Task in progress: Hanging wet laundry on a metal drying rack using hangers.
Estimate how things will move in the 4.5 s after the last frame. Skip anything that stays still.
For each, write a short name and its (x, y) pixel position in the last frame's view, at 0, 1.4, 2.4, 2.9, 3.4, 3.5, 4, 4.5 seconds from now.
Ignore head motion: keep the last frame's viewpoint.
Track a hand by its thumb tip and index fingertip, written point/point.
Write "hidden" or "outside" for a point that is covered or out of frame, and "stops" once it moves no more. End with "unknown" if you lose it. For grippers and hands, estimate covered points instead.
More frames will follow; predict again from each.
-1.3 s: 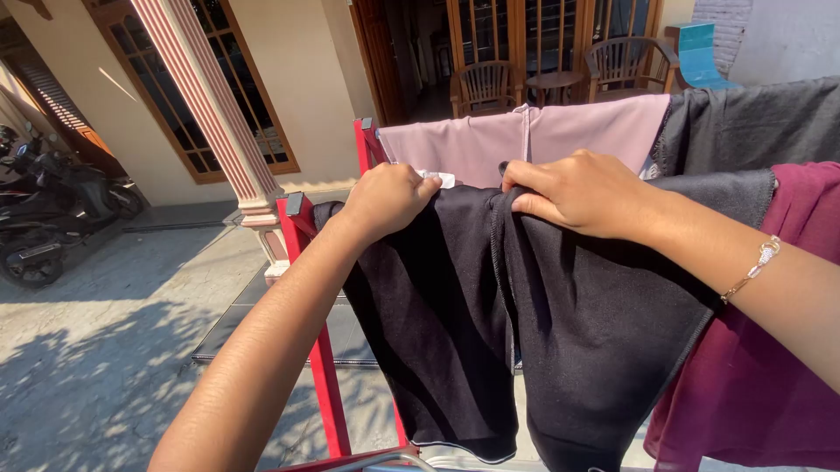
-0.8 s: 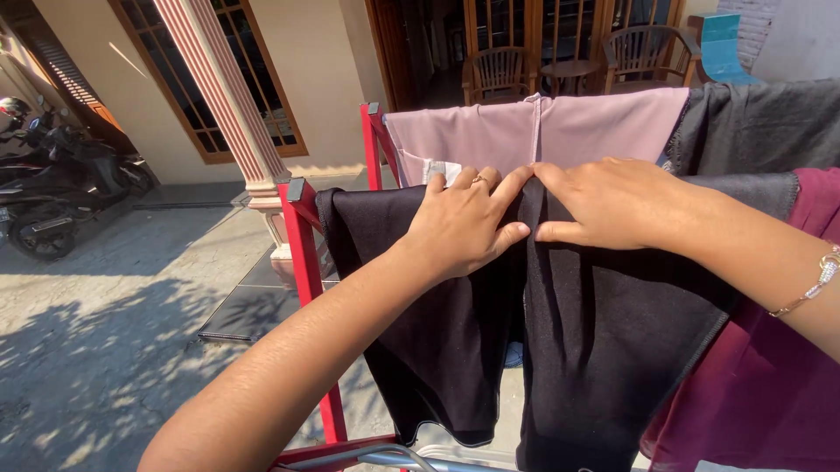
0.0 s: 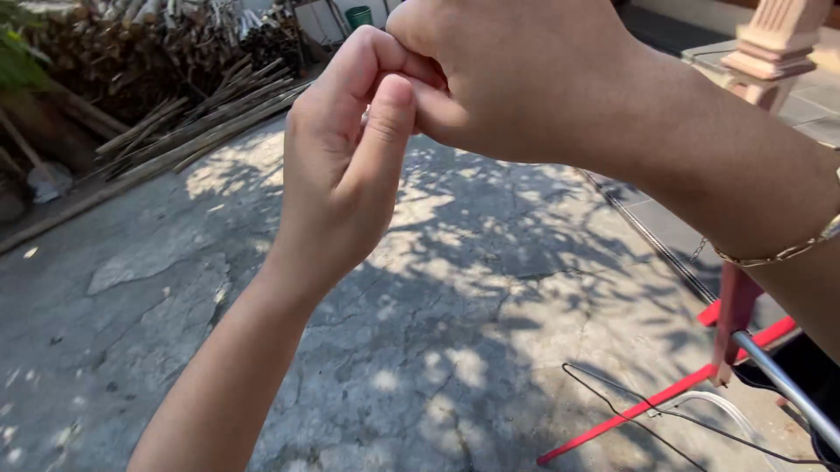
black collared shirt: hidden hidden (265, 457) (265, 457) (265, 457) (265, 457) (266, 462) (211, 411)
left hand: (408, 79)/(428, 98) outside outside outside (143, 428)/(150, 432) (176, 443)/(181, 446) outside (220, 439)/(221, 427)
right hand: (400, 84)/(448, 82) outside outside outside (192, 420)/(197, 422) (213, 430)/(218, 431) outside (189, 391)/(185, 386)

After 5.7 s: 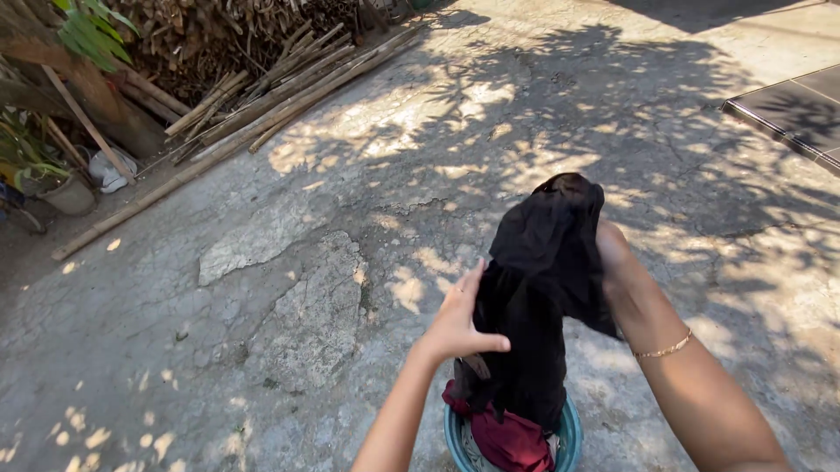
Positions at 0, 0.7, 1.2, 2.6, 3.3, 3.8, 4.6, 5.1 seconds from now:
black collared shirt: (535, 295) (636, 337) outside outside outside outside outside outside
left hand: (507, 342)/(480, 256) (629, 228)/(633, 203) outside outside outside outside outside outside
right hand: (572, 207)/(551, 208) (692, 275)/(691, 169) outside outside outside outside outside outside

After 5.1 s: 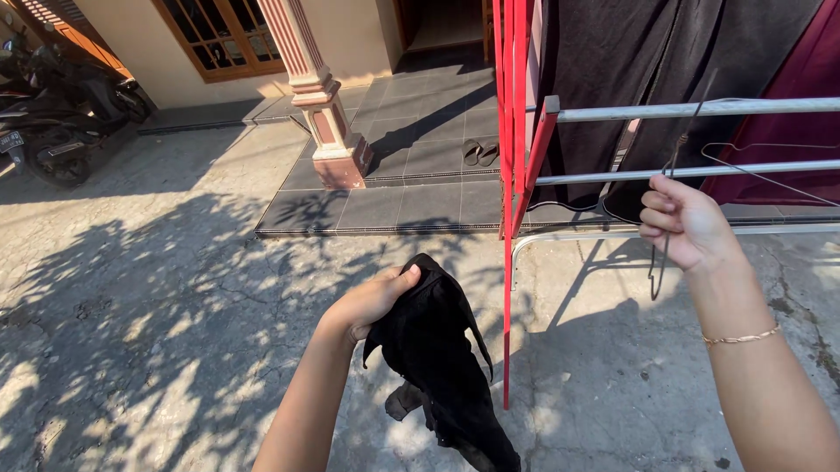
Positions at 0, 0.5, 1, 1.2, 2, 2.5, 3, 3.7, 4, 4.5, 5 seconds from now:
black collared shirt: (436, 354) (445, 348) (466, 345) (457, 353) (442, 370) (446, 346) (472, 311) (557, 337) (658, 342) (712, 285) (643, 229)
wire hanger: (667, 210) (617, 311) (758, 340) (754, 372) (512, 352) (486, 303) (448, 268) (532, 276) (626, 257) (685, 199) (637, 188)
left hand: (416, 267)/(429, 283) (418, 240)/(442, 253) (399, 224)/(439, 237) (372, 213)/(453, 244) (521, 334)/(483, 304) (445, 281)/(421, 249) (408, 246)/(378, 248) (489, 267)/(476, 246) (542, 252)/(541, 252) (631, 234)/(614, 213) (586, 234)/(589, 227)
right hand: (656, 174)/(670, 197) (617, 305)/(643, 333) (764, 322)/(768, 318) outside (599, 323)/(575, 321) (506, 338)/(495, 330) (548, 236)/(535, 247) (597, 280)/(613, 252) (705, 274)/(718, 249) (741, 204)/(744, 186) (672, 207)/(711, 181)

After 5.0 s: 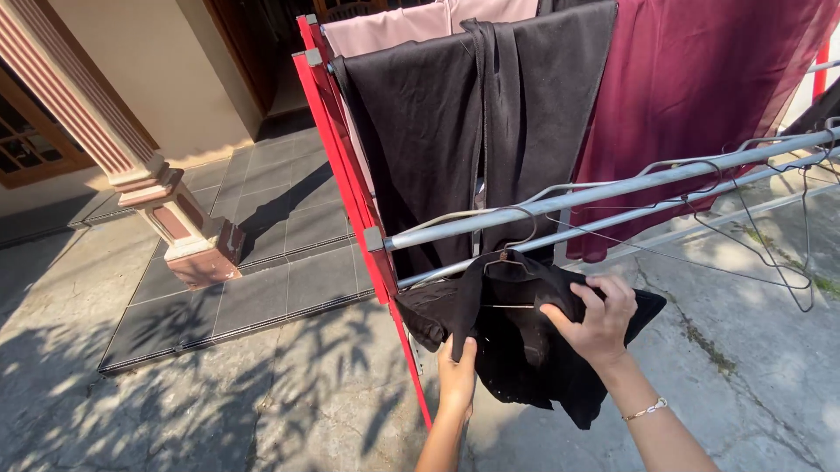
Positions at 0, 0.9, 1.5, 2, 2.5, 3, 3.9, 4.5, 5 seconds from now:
black collared shirt: (525, 328) (558, 339) (553, 337) (546, 343) (556, 351) (553, 346) stops
left hand: (473, 338)/(474, 324) (502, 364)/(500, 359) (502, 358)/(493, 365) (521, 396)/(512, 399) (518, 392)/(517, 391) (519, 386)/(519, 389) (518, 384)/(514, 387) (515, 366)/(516, 376) (521, 371)/(518, 379)
right hand: (545, 304)/(572, 276) (552, 349)/(551, 358) (562, 368)/(585, 379) (535, 392)/(536, 391) (530, 391)/(535, 390) (531, 387)/(535, 388) (529, 386)/(533, 382) (525, 379)/(528, 371) (528, 379)/(529, 379)

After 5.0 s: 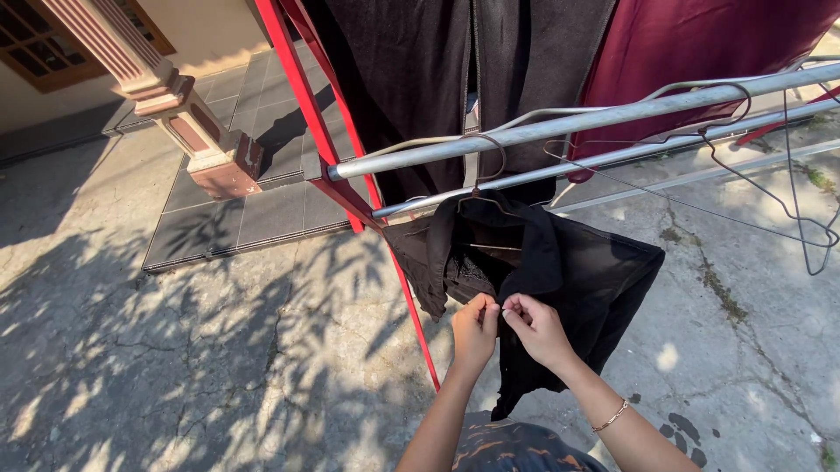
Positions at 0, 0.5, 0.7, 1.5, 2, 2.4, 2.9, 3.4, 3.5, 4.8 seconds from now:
black collared shirt: (532, 282) (517, 262) (521, 254) (496, 254) (494, 252) (489, 266) (518, 267) (520, 271) (527, 266) (469, 262)
left hand: (496, 304)/(493, 312) (457, 266)/(420, 256) (448, 222)/(424, 195) (443, 167)/(434, 149) (433, 187)/(436, 160) (458, 142)/(452, 146) (452, 187)/(450, 171) (439, 228)/(431, 234) (423, 255)/(402, 252) (347, 220)/(344, 233)
right hand: (504, 313)/(505, 312) (537, 273)/(554, 268) (520, 202)/(535, 182) (533, 184)/(542, 166) (548, 174)/(539, 166) (526, 223)/(522, 173) (563, 152)/(564, 160) (531, 248)/(543, 205) (576, 252)/(580, 204) (575, 241)/(581, 228)

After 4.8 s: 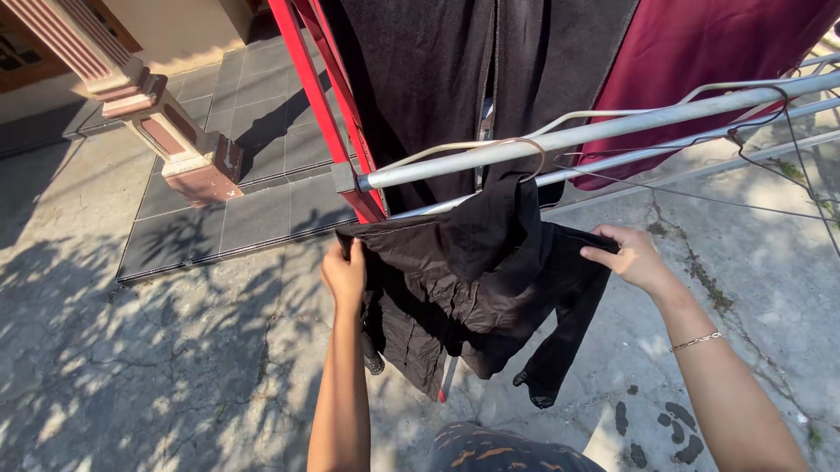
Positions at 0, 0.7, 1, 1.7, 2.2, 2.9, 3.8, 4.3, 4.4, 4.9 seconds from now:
black collared shirt: (479, 282) (409, 395) stops
left hand: (348, 239)/(344, 252) (402, 308)/(406, 316) (397, 455)/(415, 465) outside outside outside outside outside outside outside
right hand: (583, 256)/(588, 242) (525, 321)/(542, 317) (410, 430)/(427, 440) outside outside outside outside outside outside (416, 469)/(417, 461)

